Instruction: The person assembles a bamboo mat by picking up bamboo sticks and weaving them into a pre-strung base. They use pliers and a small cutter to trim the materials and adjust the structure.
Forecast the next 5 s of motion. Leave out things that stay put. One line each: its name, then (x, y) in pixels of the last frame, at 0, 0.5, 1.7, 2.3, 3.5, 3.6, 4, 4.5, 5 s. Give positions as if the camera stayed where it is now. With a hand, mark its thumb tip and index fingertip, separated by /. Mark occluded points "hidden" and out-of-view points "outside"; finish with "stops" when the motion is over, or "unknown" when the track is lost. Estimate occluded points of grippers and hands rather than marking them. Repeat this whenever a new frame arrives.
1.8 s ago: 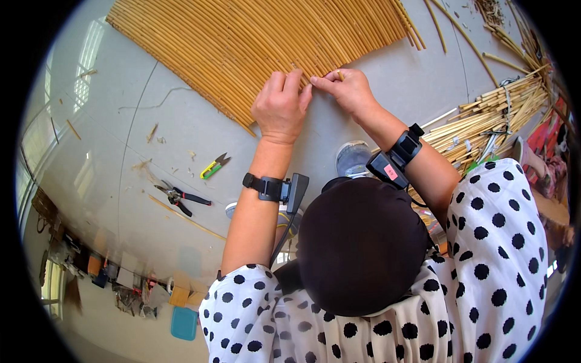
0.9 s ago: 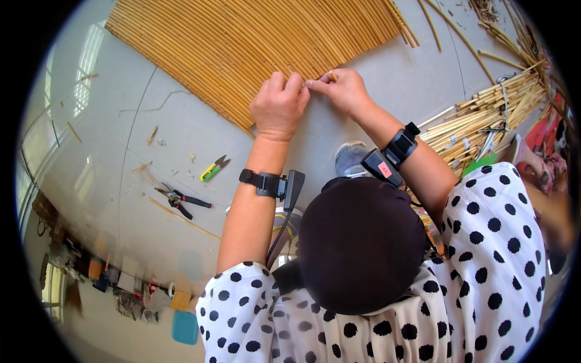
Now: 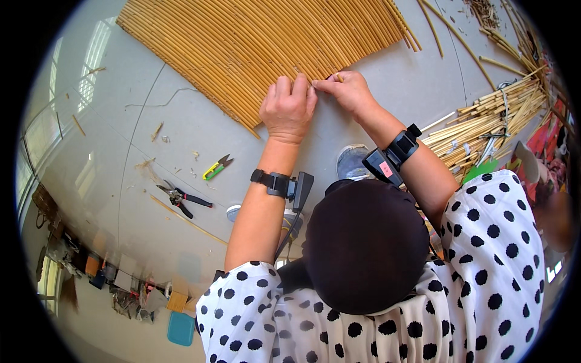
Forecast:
stubby bamboo peg: (338, 78) (339, 81) (341, 91) (342, 85) (346, 93) (346, 92) (345, 96) (343, 101) (341, 107)
left hand: (310, 90)/(302, 79) (307, 94)/(301, 79) (306, 93)/(300, 77) (302, 100)/(302, 80) (259, 90)/(246, 67) (261, 90)/(250, 68) (295, 142)/(292, 126) (306, 173)/(305, 170) (253, 194)/(251, 187)
right hand: (315, 83)/(323, 90) (315, 83)/(320, 91) (312, 84)/(313, 87) (311, 83)/(315, 87) (330, 95)/(327, 100) (330, 96)/(327, 102) (329, 98)/(327, 104) (335, 95)/(333, 102) (330, 115)/(331, 119)

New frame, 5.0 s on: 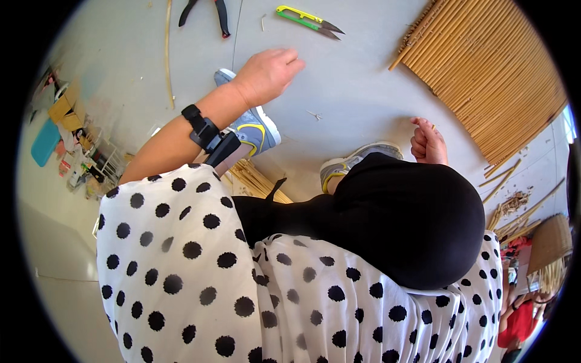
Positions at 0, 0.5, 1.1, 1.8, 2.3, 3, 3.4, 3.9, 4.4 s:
stubby bamboo peg: (433, 127) (441, 125) (441, 123) (447, 134) (451, 136) hidden hidden hidden hidden
left hand: (289, 73)/(299, 66) (283, 167)/(284, 165) (303, 155)/(304, 152) (306, 102)/(303, 98) (306, 119)/(313, 110) (232, 56)/(235, 48) (103, 83)/(107, 71) (145, 138)/(145, 130) (240, 161)/(236, 155)
right hand: (421, 120)/(413, 121) (429, 118)/(419, 119) (429, 115)/(422, 117) (435, 126)/(428, 126) (439, 128)/(432, 129) (446, 129)/(439, 131) (434, 135)/(428, 139) (477, 154)/(473, 158) (523, 109)/(525, 118)

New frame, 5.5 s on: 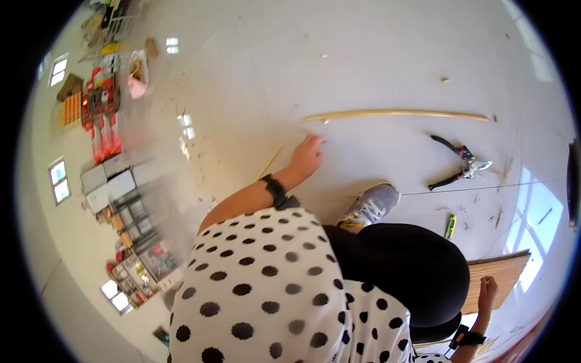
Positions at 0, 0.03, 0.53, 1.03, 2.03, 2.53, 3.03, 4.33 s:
left hand: (318, 153)/(322, 145) (321, 151)/(326, 142) (306, 159)/(308, 147) (262, 156)/(255, 149) (225, 160)/(221, 160) (226, 155)/(225, 159) (244, 90)/(246, 86) (404, 165)/(404, 163)
right hand: (484, 278)/(483, 282) (485, 278)/(484, 283) (491, 267)/(490, 273) (496, 263)/(496, 269) (526, 198)/(528, 202) (519, 210)/(521, 212) (502, 226)/(504, 229) (449, 342)/(451, 342)

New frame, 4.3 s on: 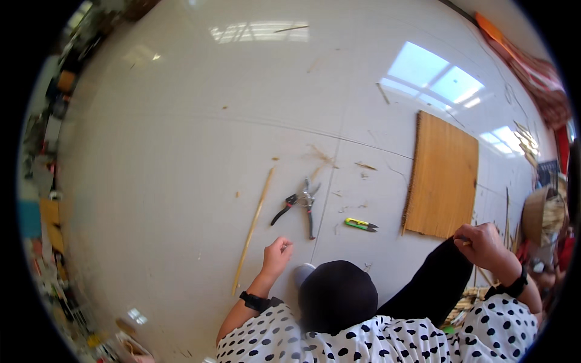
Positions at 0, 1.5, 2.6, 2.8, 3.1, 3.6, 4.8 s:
woven bamboo mat: (442, 177) (442, 177) (440, 187) (441, 189) (442, 190) (420, 191) (459, 198)
stubby bamboo peg: hidden hidden (461, 244) (458, 247) (451, 255) hidden (461, 263)
left hand: (291, 247)/(291, 246) (393, 191)/(392, 178) (385, 193)/(382, 197) (381, 187)/(382, 192) (371, 185)/(375, 191) (370, 184)/(373, 190) (429, 211)/(428, 209)
right hand: (460, 242)/(462, 238) (457, 248)/(457, 247) (456, 242)/(455, 245) (455, 243)/(452, 248) (450, 250)/(445, 254) (459, 250)/(460, 253) (457, 258)/(452, 258)

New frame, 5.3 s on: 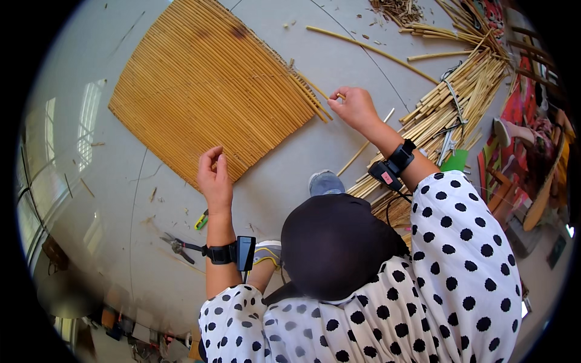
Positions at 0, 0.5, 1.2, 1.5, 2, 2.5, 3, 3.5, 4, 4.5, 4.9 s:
woven bamboo mat: (209, 91) (209, 91) (209, 91) (209, 91) (209, 91) (209, 91) (208, 98) (190, 95) (175, 130) stops
short bamboo stick: (320, 92) (315, 94) (316, 98) (317, 97) (321, 77) (318, 93) (317, 105) (270, 142) (272, 146) (268, 149) (264, 150)
stubby bamboo peg: (340, 95) (335, 97) (330, 95) (329, 88) (327, 73) (328, 77) (329, 88) (289, 123) (290, 129) (285, 131) (284, 131)
left hand: (222, 156)/(220, 148) (225, 157)/(223, 150) (223, 160)/(222, 154) (221, 161)/(220, 155) (218, 163)/(217, 156) (186, 187)/(173, 187) (182, 174)/(173, 173) (147, 136)/(132, 134) (259, 133)/(252, 130) (252, 126)/(248, 127) (256, 143)/(246, 137)
right hand: (331, 102)/(333, 100) (328, 104)/(329, 104) (328, 104)/(328, 105) (325, 96)/(328, 96) (320, 80)/(328, 76) (314, 87)/(318, 88) (314, 96)/(316, 100) (271, 130)/(273, 136) (273, 138)/(275, 138) (268, 141)/(270, 141) (267, 141)/(268, 139)

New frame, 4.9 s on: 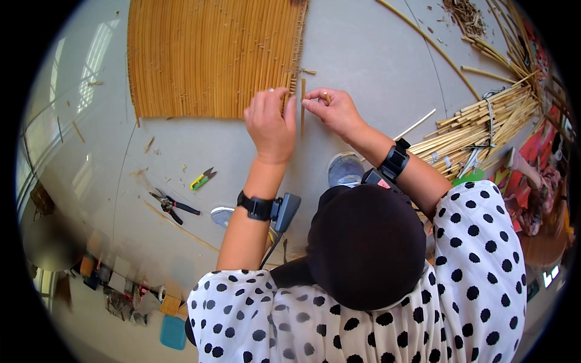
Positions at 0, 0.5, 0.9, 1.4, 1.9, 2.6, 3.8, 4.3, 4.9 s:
short bamboo stick: (302, 111) (299, 110) (296, 110) (292, 108) (304, 106) (290, 94) stops
stubby bamboo peg: (326, 97) (330, 109) (328, 99) (323, 108) (334, 88) (321, 86) (307, 69) stops
left hand: (294, 101)/(285, 91) (302, 116)/(296, 110) (306, 117)/(304, 113) (310, 117)/(310, 112) (306, 123)/(302, 122) (287, 116)/(284, 101) stops
right hand: (305, 103)/(304, 101) (304, 114)/(300, 106) (299, 108)/(295, 98) (292, 107)/(288, 98) (309, 87)/(306, 89) (306, 89)/(308, 86) (295, 76)/(301, 72) stops

